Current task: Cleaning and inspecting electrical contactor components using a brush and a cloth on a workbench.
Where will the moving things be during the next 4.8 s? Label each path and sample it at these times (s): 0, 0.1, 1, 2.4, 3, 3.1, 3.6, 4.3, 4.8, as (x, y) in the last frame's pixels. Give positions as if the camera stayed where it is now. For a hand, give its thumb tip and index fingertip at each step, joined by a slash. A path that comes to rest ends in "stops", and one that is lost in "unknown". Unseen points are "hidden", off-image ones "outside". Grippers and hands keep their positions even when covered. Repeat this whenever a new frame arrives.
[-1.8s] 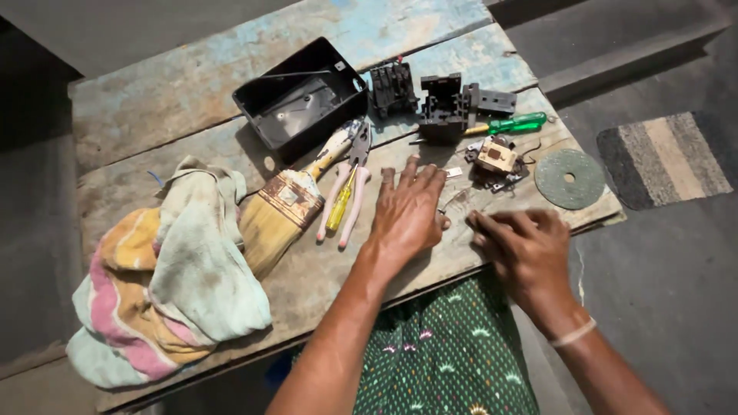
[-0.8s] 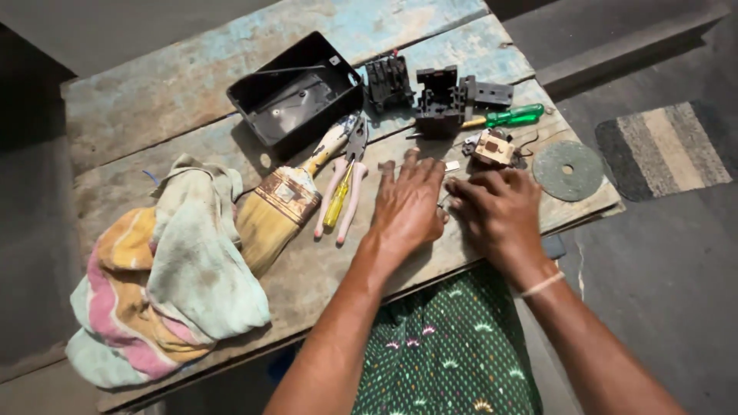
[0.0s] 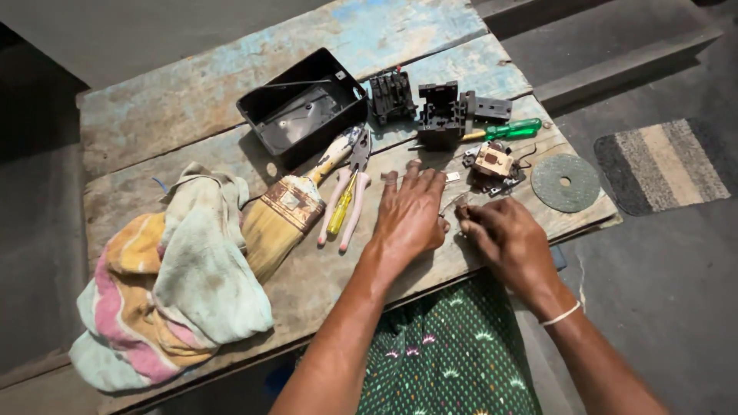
metal contactor core block: (464, 212) (468, 209) (475, 217) (503, 217) hidden hidden hidden hidden hidden
left hand: (441, 223)/(438, 171) (438, 222)/(436, 170) (428, 223)/(437, 171) (439, 221)/(441, 173) (426, 213)/(437, 173) (424, 210)/(437, 175) (432, 215)/(438, 176) (430, 212)/(438, 177) (428, 207)/(439, 176)
right hand: (466, 229)/(470, 210) (476, 216)/(476, 205) (494, 208)/(471, 208) (487, 218)/(504, 201) (461, 234)/(472, 217) (496, 216)/(511, 202) (439, 257)/(449, 235) (437, 261)/(448, 240) (480, 216)/(488, 205)

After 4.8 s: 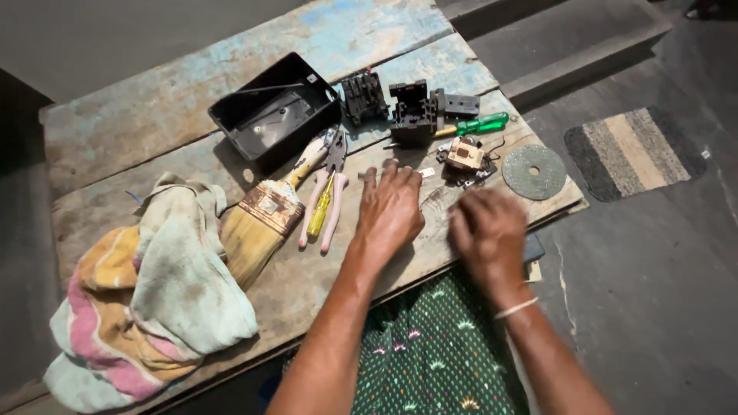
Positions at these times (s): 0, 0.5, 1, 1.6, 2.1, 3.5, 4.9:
left hand: (405, 206)/(414, 175) (404, 208)/(415, 174) (418, 214)/(417, 175) (404, 201)/(414, 179) (404, 220)/(412, 177) (391, 206)/(413, 179) (406, 200)/(422, 171)
right hand: (453, 210)/(461, 199) (459, 206)/(466, 200) (423, 242)/(430, 219) (404, 258)/(414, 239) (455, 225)/(465, 212) (401, 246)/(411, 228) (389, 263)/(398, 243)

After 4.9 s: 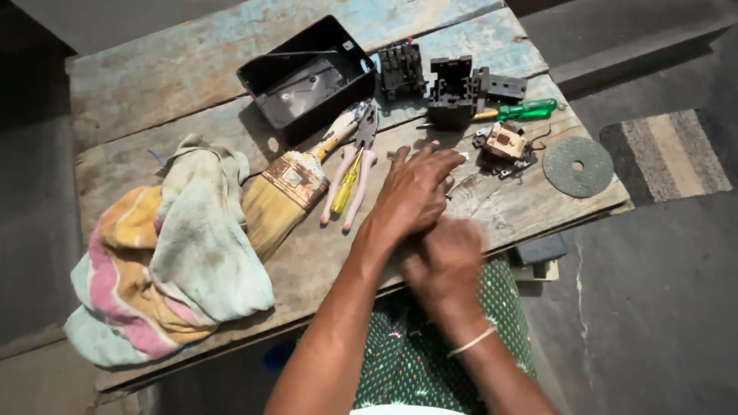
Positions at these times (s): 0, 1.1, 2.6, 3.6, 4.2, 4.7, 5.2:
metal contactor core block: hidden hidden (472, 201) (484, 197) (432, 239) hidden hidden
left hand: (436, 185)/(457, 156) (423, 177)/(439, 154) (458, 220)/(459, 186) (450, 203)/(453, 181) (432, 184)/(444, 167) (439, 180)/(450, 162) (453, 180)/(464, 164)
right hand: (413, 248)/(425, 229) (457, 220)/(466, 210) (503, 201)/(487, 197) (509, 193)/(492, 181) (421, 252)/(430, 235) (487, 211)/(495, 207) (449, 232)/(458, 221)

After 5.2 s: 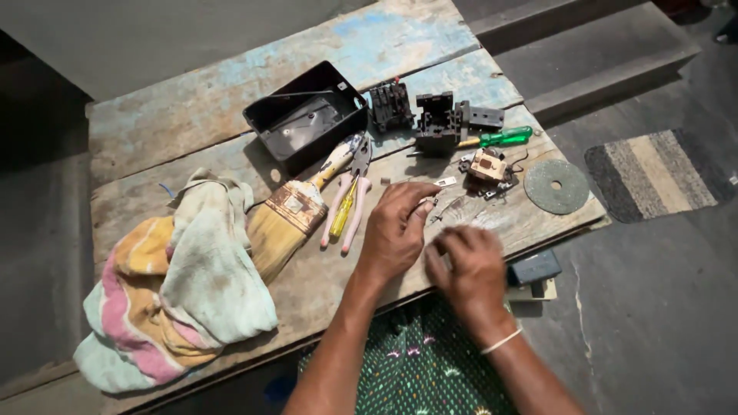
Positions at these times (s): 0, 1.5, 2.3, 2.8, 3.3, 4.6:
metal contactor core block: hidden (578, 179) (577, 173) (541, 183) (492, 219) (479, 231)
grey abrasive grinding disc: (556, 186) (539, 186) (521, 211) (475, 227) (459, 227) (457, 227)
left hand: (426, 204)/(435, 189) (526, 246)/(519, 243) (517, 250)/(513, 250) (460, 260)/(472, 250) (454, 253)/(443, 211) (431, 239)/(435, 198)
right hand: (429, 252)/(437, 241) (621, 174)/(594, 172) (621, 167)/(600, 170) (580, 174)/(556, 177) (506, 208)/(495, 209) (463, 233)/(478, 218)

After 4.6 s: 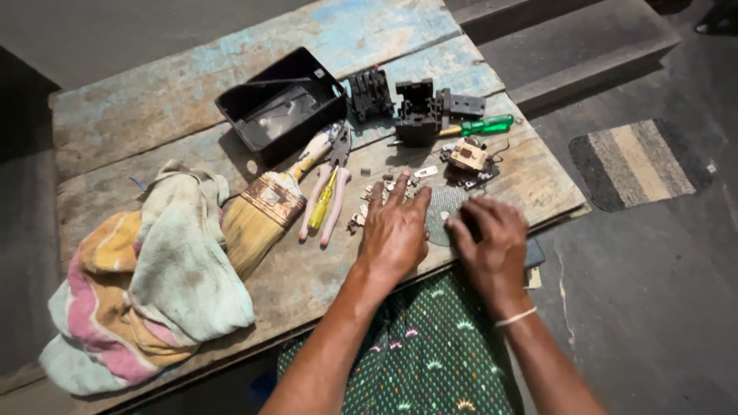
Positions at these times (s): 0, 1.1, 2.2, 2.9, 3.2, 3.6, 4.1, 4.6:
metal contactor core block: (467, 220) hidden hidden hidden hidden hidden hidden (475, 207)
right hand: (451, 222)/(466, 207) (436, 246)/(448, 227) (437, 258)/(444, 236) (445, 233)/(453, 218) (441, 246)/(449, 226) (454, 235)/(463, 220) (437, 258)/(447, 236) (487, 200)/(482, 193)

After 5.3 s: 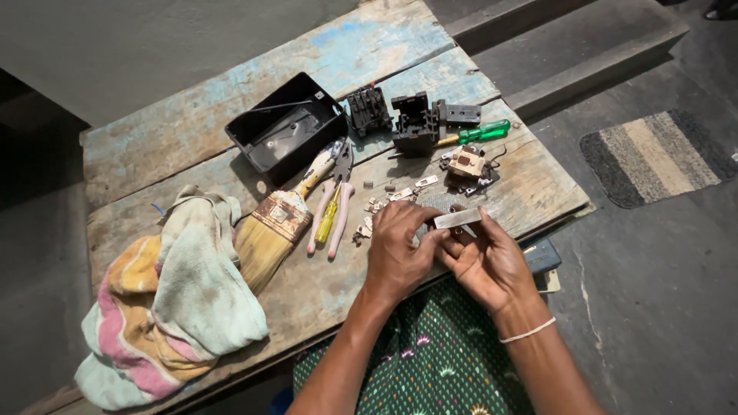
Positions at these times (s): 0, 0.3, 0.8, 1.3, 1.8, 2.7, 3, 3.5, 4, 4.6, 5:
grey abrasive grinding disc: (436, 207) (436, 207) (436, 207) (438, 224) (442, 224) (437, 224) stops
left hand: (446, 232)/(438, 216) (444, 232)/(439, 216) (451, 235)/(440, 222) (443, 257)/(425, 206) stops
right hand: (486, 210)/(465, 212) (489, 208)/(463, 208) (482, 208)/(459, 205) (445, 223)/(462, 209) (455, 233)/(449, 209) (446, 226)/(441, 203) (445, 220)/(439, 197) (451, 240)/(448, 218) (446, 227)/(440, 208) (445, 217)/(441, 196) (447, 219)/(440, 199)

